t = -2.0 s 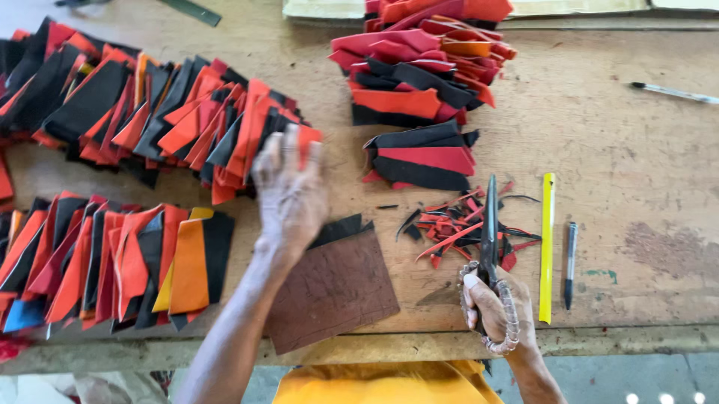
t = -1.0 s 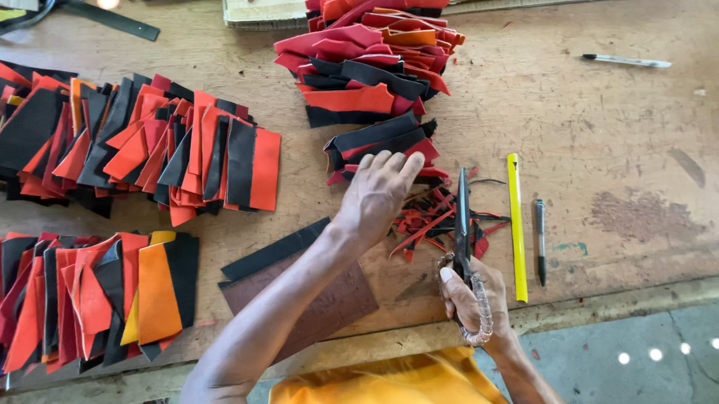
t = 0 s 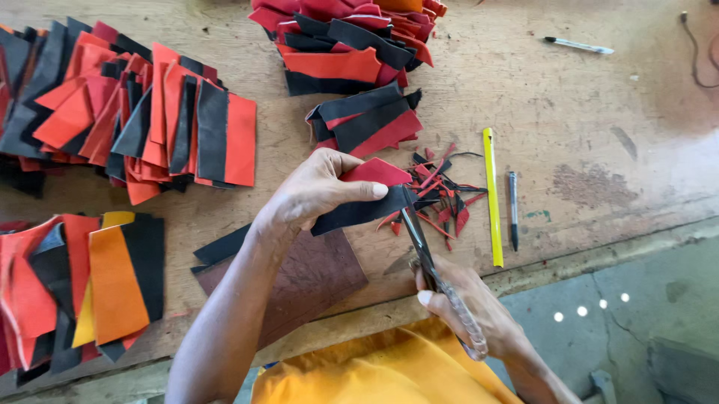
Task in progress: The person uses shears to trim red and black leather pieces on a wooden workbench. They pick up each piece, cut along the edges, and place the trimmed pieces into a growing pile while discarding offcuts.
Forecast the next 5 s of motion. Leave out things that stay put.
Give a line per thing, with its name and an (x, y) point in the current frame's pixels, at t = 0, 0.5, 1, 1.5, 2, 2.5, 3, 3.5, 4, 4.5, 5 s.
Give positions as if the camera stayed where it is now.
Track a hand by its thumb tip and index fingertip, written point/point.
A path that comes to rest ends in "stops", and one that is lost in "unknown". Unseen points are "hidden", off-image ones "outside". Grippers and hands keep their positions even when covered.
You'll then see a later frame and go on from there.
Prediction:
large metal shears with wrapped handle: (430, 267) (426, 262) (424, 258) (425, 259) (427, 259) (429, 258) (430, 258) (431, 259) (429, 257) (430, 259) (452, 237)
crimson and black leather piece: (364, 195) (360, 198) (359, 200) (360, 200) (361, 201) (360, 202) (359, 204) (366, 212) (370, 216) (377, 227) (389, 186)
left hand: (383, 192)/(387, 181) (386, 198)/(391, 186) (385, 196)/(389, 185) (387, 196)/(390, 186) (389, 199)/(395, 189) (389, 202)/(393, 190) (392, 201)/(395, 191) (398, 204)/(405, 205) (400, 208)/(409, 205) (408, 223)/(412, 225) (373, 177)/(368, 149)
right hand: (428, 299)/(432, 293) (416, 287)/(428, 281) (417, 282)/(421, 289) (415, 282)/(423, 285) (416, 280)/(433, 286) (424, 279)/(428, 288) (424, 281)/(428, 292) (420, 278)/(427, 286) (423, 279)/(424, 287) (422, 277)/(424, 290) (434, 253)/(433, 264)

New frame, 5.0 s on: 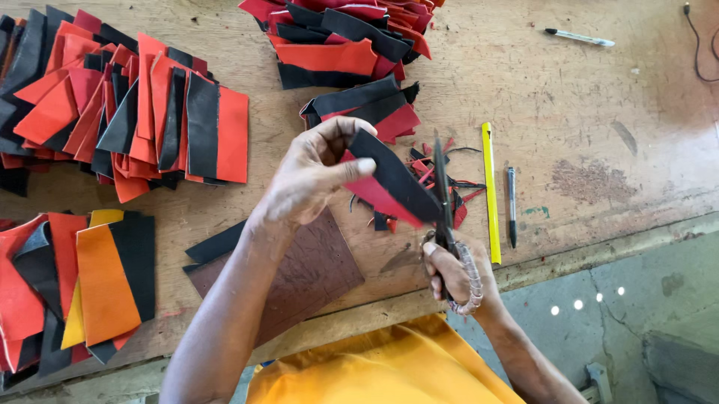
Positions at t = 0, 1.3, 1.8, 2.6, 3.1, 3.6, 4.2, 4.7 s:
large metal shears with wrapped handle: (446, 230) (440, 222) (438, 239) (428, 254) (427, 254) (428, 256) (428, 257) (450, 236)
crimson and black leather piece: (388, 180) (369, 168) (350, 193) (360, 215) (360, 216) (361, 219) (370, 231) (386, 158)
left hand: (369, 170)/(364, 142) (381, 171)/(383, 142) (376, 176)/(381, 169) (391, 210)/(396, 203) (390, 208)/(397, 204) (393, 212)/(399, 210) (401, 227)/(403, 227) (366, 155)/(361, 136)
right hand: (429, 246)/(428, 257) (426, 238)/(426, 245) (425, 266)/(429, 267) (423, 287)/(430, 280) (420, 281)/(428, 286) (424, 278)/(429, 287) (423, 277)/(425, 286) (434, 255)/(435, 263)

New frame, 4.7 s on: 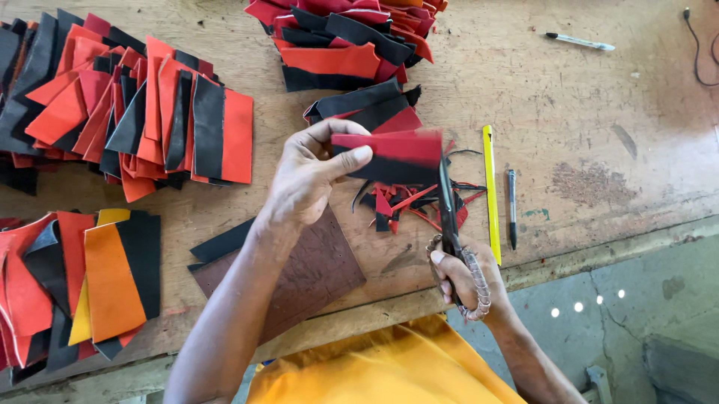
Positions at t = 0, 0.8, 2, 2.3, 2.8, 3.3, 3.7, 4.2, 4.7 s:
large metal shears with wrapped handle: (451, 236) (424, 232) (422, 233) (422, 233) (424, 228) (425, 226) (426, 225) (431, 221) (432, 220)
crimson and black leather piece: (388, 157) (369, 137) (368, 139) (370, 140) (374, 135) (373, 134) (375, 133) (384, 143) (386, 142)
left hand: (367, 155)/(363, 136) (390, 168)/(376, 116) (389, 164)/(373, 119) (394, 163)/(362, 104) (395, 165)/(377, 110) (394, 162)/(376, 113) (396, 162)/(377, 113) (407, 175)/(390, 122) (408, 174)/(391, 123)
right hand: (435, 255)/(435, 262) (415, 256)/(418, 258) (409, 247)/(417, 255) (410, 245)/(416, 253) (414, 245)/(413, 250) (415, 244)/(415, 249) (416, 243)/(416, 246) (419, 238)/(419, 237) (422, 238)/(420, 243)

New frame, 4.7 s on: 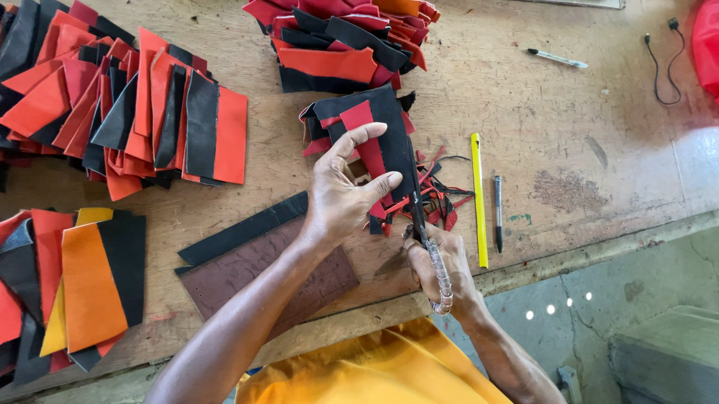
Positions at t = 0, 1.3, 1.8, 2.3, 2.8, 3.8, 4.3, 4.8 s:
crimson and black leather piece: (380, 147) (386, 160) (386, 169) (384, 168) (377, 162) (380, 162) stops
left hand: (401, 180)/(385, 129) (406, 185)/(390, 128) (395, 176)/(382, 132) (398, 179)/(384, 128) (391, 171)/(373, 120) (395, 177)/(378, 122) stops
right hand: (410, 242)/(408, 247) (417, 235)/(410, 237) (414, 235)/(418, 252) (411, 239)/(419, 250) (416, 245)/(417, 260) (415, 248)/(421, 265) (415, 239)/(419, 244) (415, 239)/(415, 241)

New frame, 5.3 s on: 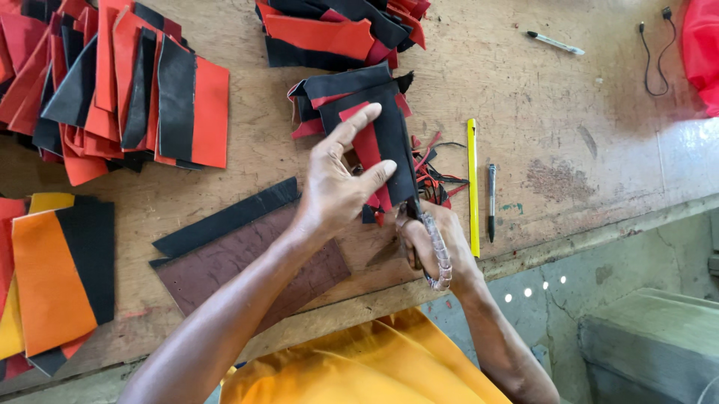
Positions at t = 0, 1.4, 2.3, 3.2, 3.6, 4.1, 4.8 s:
large metal shears with wrapped handle: (412, 202) (419, 185) (443, 191) (442, 189) (439, 191) (441, 191) (445, 207)
crimson and black leather piece: (379, 151) (387, 157) (365, 136) (182, 72) (204, 98) stops
crimson and black leather piece: hidden hidden hidden hidden (363, 106) (370, 143) (374, 184)
left hand: (392, 167)/(377, 106) (400, 180)/(388, 116) (292, 101)/(338, 85) (254, 106)/(240, 49) (365, 123)/(378, 104) (371, 145)/(371, 118) (385, 172)/(388, 171)
right hand: (404, 220)/(399, 229) (405, 201)/(406, 216) (427, 203)/(424, 219) (429, 205)/(423, 213) (424, 206)/(420, 216) (423, 205)/(419, 212) (429, 226)/(424, 231)

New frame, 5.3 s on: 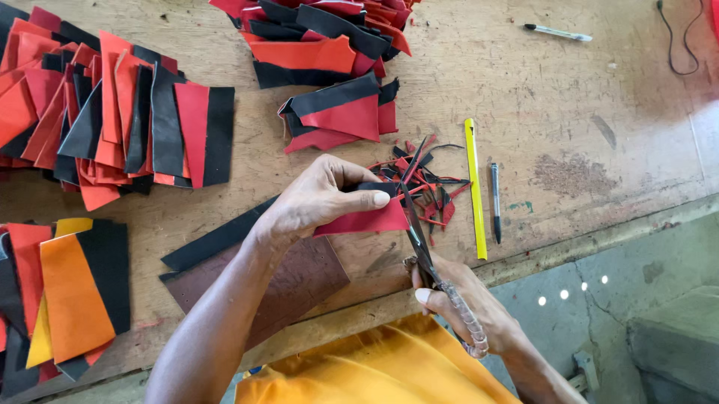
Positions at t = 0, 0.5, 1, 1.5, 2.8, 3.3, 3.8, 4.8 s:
large metal shears with wrapped handle: (427, 264) (420, 260) (422, 260) (424, 258) (432, 251) (422, 255) (422, 252) (436, 237)
crimson and black leather piece: (363, 210) (360, 209) (360, 209) (368, 218) (366, 156) (356, 140) (357, 138) (338, 142)
left hand: (384, 202)/(390, 198) (385, 200)/(389, 198) (384, 199)/(389, 197) (393, 212)/(400, 210) (318, 119)/(370, 120) (359, 156)/(337, 90) (370, 156)/(327, 80) (346, 134)/(363, 124)
right hand: (424, 299)/(427, 292) (412, 287)/(420, 288) (415, 280)/(420, 289) (412, 277)/(422, 285) (418, 268)/(425, 283) (411, 273)/(421, 292) (411, 270)/(420, 289) (422, 255)/(425, 273)

